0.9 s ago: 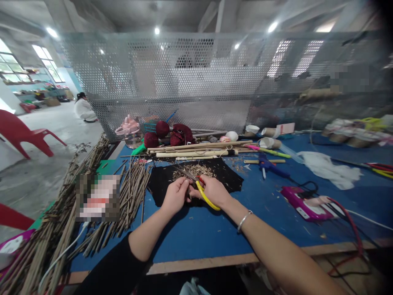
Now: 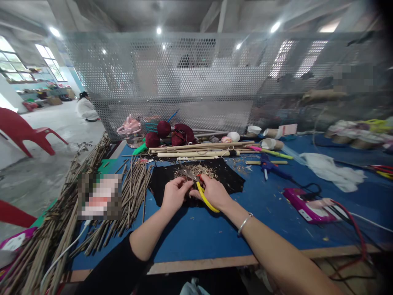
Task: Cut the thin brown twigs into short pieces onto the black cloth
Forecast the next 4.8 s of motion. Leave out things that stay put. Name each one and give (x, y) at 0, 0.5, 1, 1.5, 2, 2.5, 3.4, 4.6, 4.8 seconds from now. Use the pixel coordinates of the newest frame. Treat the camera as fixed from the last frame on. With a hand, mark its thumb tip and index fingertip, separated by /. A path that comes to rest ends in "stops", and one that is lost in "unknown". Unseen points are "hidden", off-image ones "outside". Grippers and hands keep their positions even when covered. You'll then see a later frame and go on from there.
right hand: (191, 193)/(200, 184) (194, 187)/(203, 186) (195, 184)/(204, 187) (192, 191)/(200, 179) (192, 190)/(200, 183) (193, 185)/(201, 184) (191, 189)/(199, 185) (189, 194)/(199, 183) (190, 193)/(199, 184)

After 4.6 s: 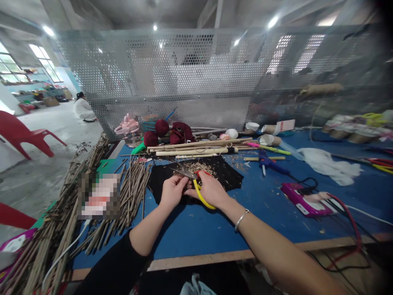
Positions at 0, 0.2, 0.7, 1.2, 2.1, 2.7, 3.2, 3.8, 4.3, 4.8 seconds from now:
scissors with yellow and red handles: (195, 181) (195, 182) (195, 181) (196, 180) (196, 181) (196, 182) (196, 180) (202, 173) (198, 179) (195, 180)
right hand: (188, 192)/(198, 181) (188, 190)/(198, 182) (190, 185)/(199, 186) (191, 188)/(200, 182) (189, 191)/(198, 180) (188, 190)/(198, 184) (191, 185)/(200, 184) (195, 180)/(204, 179) (192, 189)/(199, 179) (189, 192)/(195, 180)

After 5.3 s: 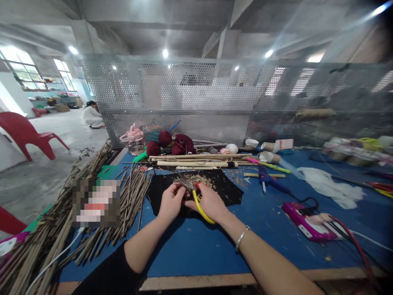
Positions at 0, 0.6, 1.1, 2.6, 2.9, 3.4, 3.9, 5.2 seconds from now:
left hand: (186, 187)/(187, 186) (188, 189)/(189, 188) (189, 190)/(193, 191) (188, 187)/(189, 194) (188, 187)/(188, 191) (186, 186)/(185, 186) stops

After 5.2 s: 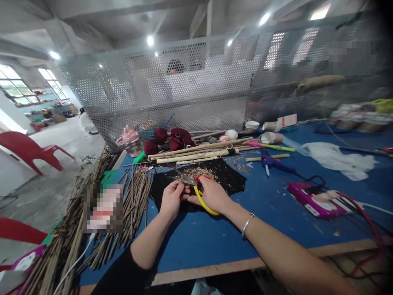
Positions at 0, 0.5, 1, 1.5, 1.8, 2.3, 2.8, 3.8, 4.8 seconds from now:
left hand: (185, 182)/(186, 185) (186, 183)/(189, 189) (185, 186)/(187, 193) (182, 185)/(184, 194) (182, 185)/(182, 194) (182, 182)/(184, 188) (183, 183)/(184, 188) (186, 187)/(187, 187) (181, 187)/(183, 190)
right hand: (190, 198)/(199, 187) (189, 196)/(197, 188) (191, 198)/(199, 191) (192, 193)/(200, 193) (192, 192)/(203, 194) (192, 192)/(202, 194) (190, 197)/(202, 194) (189, 203)/(198, 190) (191, 195)/(202, 194)

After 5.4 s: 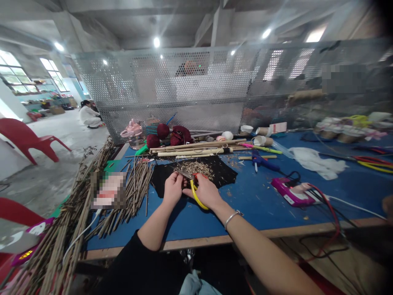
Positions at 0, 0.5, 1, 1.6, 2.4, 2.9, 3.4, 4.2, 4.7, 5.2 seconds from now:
scissors with yellow and red handles: (192, 182) (192, 181) (193, 180) (194, 181) (199, 180) (219, 200) (228, 190) (236, 184) stops
long thin brown twig: (147, 200) (147, 200) (147, 200) (147, 200) (147, 200) (148, 188) (162, 182) (184, 176) (188, 173) (187, 176)
left hand: (184, 173)/(185, 177) (184, 173)/(186, 178) (182, 173)/(183, 174) (181, 176)/(185, 180) (185, 179)/(180, 185) (150, 199)/(147, 194) (164, 190)/(165, 183) (170, 190)/(176, 185) (183, 187)/(187, 181) (177, 183)/(182, 177)
right hand: (186, 191)/(195, 181) (185, 188)/(195, 185) (187, 185)/(198, 184) (186, 188)/(196, 183) (194, 181)/(203, 184) (212, 201)/(216, 202) (220, 192)/(226, 195) (197, 172)/(199, 175) (196, 162)/(192, 166) (201, 171)/(194, 174)

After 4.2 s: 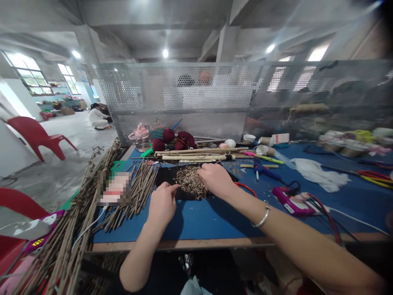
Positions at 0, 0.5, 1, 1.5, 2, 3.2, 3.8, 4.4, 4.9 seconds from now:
scissors with yellow and red handles: (241, 187) (241, 187) (241, 187) (241, 187) (241, 187) (241, 187) (241, 187) (241, 187) (229, 181)
long thin brown twig: (187, 179) (192, 176) (192, 178) (191, 187) (194, 192) (193, 186) (190, 188) (190, 183) (190, 182)
left hand: (174, 191)/(180, 186) (187, 188)/(190, 183) (181, 184)/(186, 179) (182, 184)/(179, 186) (184, 185)/(187, 187) (195, 196)/(197, 196) (193, 195)/(192, 198) (192, 180)/(191, 181) (193, 179)/(190, 175)
right hand: (201, 175)/(202, 178) (200, 166)/(196, 169) (204, 174)/(198, 177) (204, 192)/(201, 187) (200, 194)/(205, 191) (196, 198)/(194, 204) (191, 207)/(189, 216) (194, 201)/(191, 207) (235, 191)/(235, 183)

